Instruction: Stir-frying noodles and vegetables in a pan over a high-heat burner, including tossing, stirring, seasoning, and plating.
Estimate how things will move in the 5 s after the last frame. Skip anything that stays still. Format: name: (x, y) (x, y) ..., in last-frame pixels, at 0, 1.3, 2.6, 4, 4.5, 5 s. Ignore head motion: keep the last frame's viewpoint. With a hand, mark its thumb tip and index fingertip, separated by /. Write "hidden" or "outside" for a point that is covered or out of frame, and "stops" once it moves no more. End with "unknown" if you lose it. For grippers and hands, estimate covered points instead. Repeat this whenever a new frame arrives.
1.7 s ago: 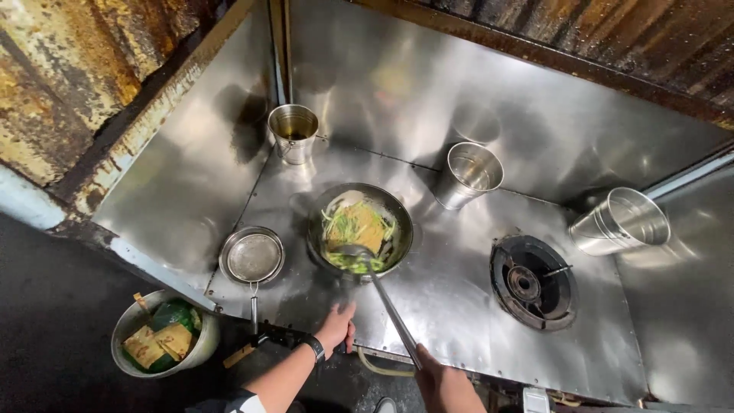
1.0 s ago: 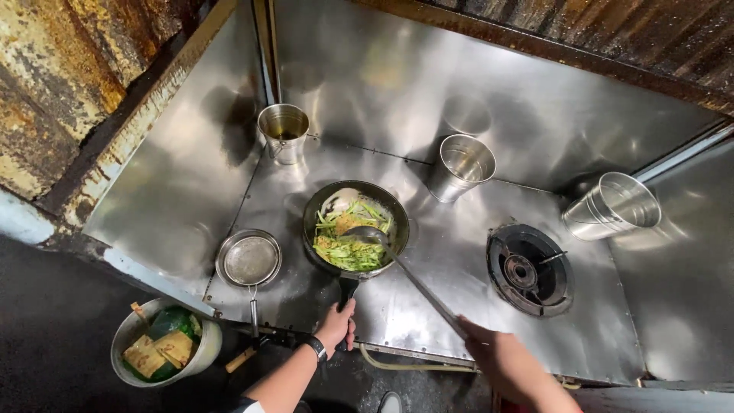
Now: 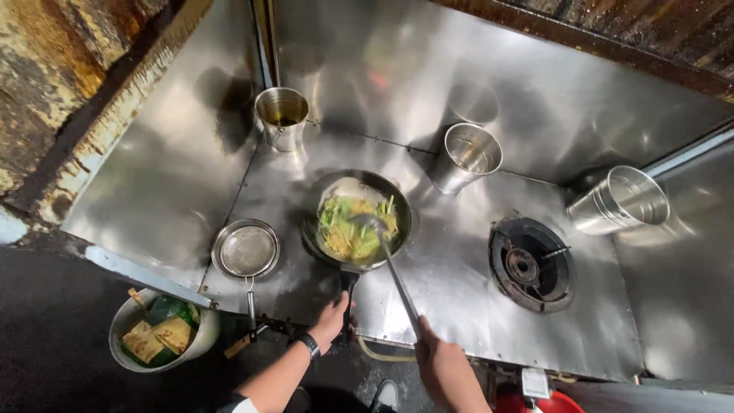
black frying pan: (360, 220) (355, 219) (356, 218) (354, 219) (349, 251) (356, 220)
long metal ladle: (397, 279) (413, 277) (392, 260) (425, 282) (408, 280) (395, 283)
noodles with green vegetables: (354, 228) (354, 228) (346, 222) (344, 232) (361, 202) (352, 230)
left hand: (345, 291)/(347, 303) (354, 291)/(359, 310) (352, 292)/(351, 309) (351, 294)/(349, 317) (337, 332)/(328, 339) (347, 293)/(346, 309)
right hand: (423, 339)/(421, 314) (465, 343)/(455, 319) (417, 319)/(418, 297) (469, 358)/(466, 332) (449, 347)/(446, 321) (422, 348)/(420, 324)

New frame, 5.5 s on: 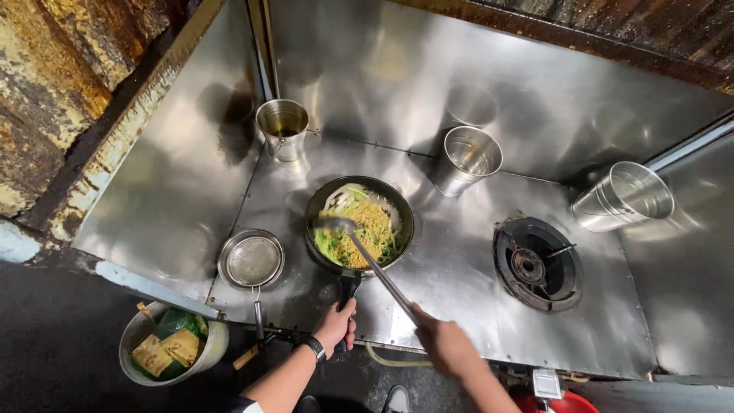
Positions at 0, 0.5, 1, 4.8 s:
long metal ladle: (380, 273) (423, 304) (418, 284) outside
left hand: (353, 298)/(354, 315) (357, 315)/(360, 332) (358, 302)/(359, 312) outside
right hand: (421, 329)/(414, 306) (481, 354)/(472, 336) (460, 355)/(459, 331) outside

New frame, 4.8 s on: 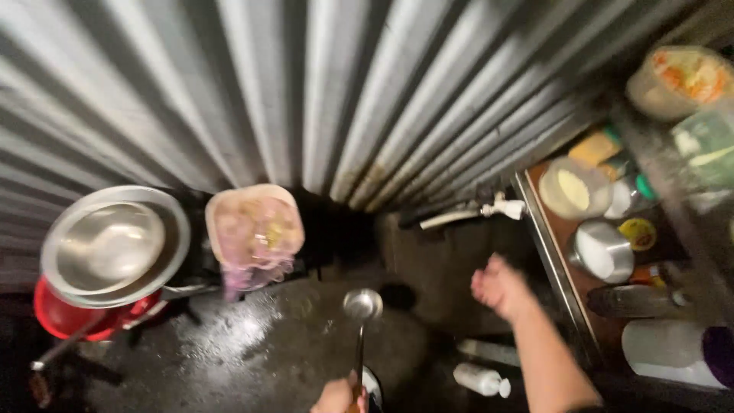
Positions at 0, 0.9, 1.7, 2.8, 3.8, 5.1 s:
long metal ladle: (360, 350) (410, 250) (363, 261) hidden hidden outside
left hand: (363, 361)/(373, 387) (408, 266)/(418, 278) (376, 311)/(369, 305) outside outside outside
right hand: (491, 256)/(483, 272) (518, 209)/(518, 212) (521, 202)/(516, 211) unknown

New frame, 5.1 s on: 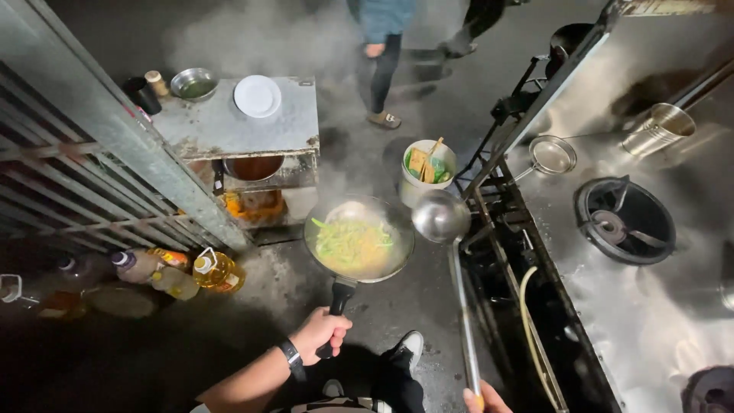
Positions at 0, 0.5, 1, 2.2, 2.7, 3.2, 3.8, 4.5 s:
black frying pan: (359, 240) (365, 217) (361, 211) (317, 170) (296, 114) (263, 89) (231, 93) (234, 83)
long metal ladle: (461, 298) (484, 270) (434, 261) (394, 208) (382, 147) (336, 30) outside outside
noodles with green vegetables: (353, 244) (367, 187) (361, 208) (340, 145) (310, 90) outside outside outside
left hand: (350, 324)/(338, 324) (361, 316)/(354, 324) (356, 319)/(350, 316) (329, 264)/(321, 269) (314, 201)/(296, 206) (291, 175)/(272, 177) (259, 177)/(245, 177) (255, 167)/(242, 165)
right hand: (461, 389)/(466, 376) (475, 377)/(480, 355) (436, 341)/(451, 320) (436, 268)/(423, 261) (437, 187)/(424, 187) (398, 73)/(375, 75) outside outside

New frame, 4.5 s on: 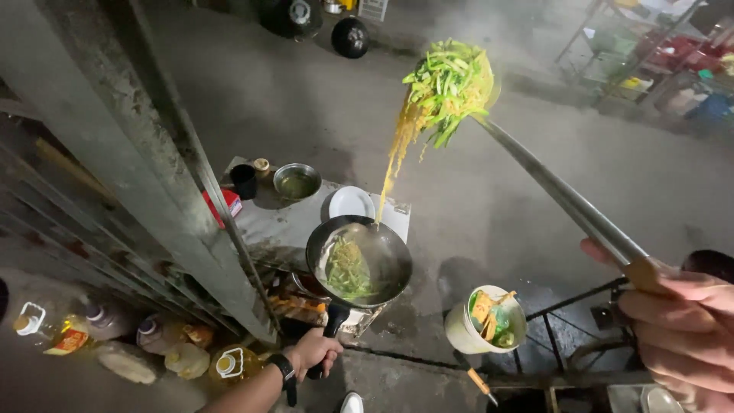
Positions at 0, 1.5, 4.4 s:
black frying pan: (359, 262) (331, 289) (384, 223)
long metal ladle: (548, 181) (393, 223) hidden
noodles with green vegetables: (448, 87) (359, 199) (383, 259)
left hand: (343, 349)/(330, 345) (317, 399)/(311, 401) (362, 321)/(347, 318)
right hand: (646, 274)/(577, 250) (410, 249)/(414, 254) unknown

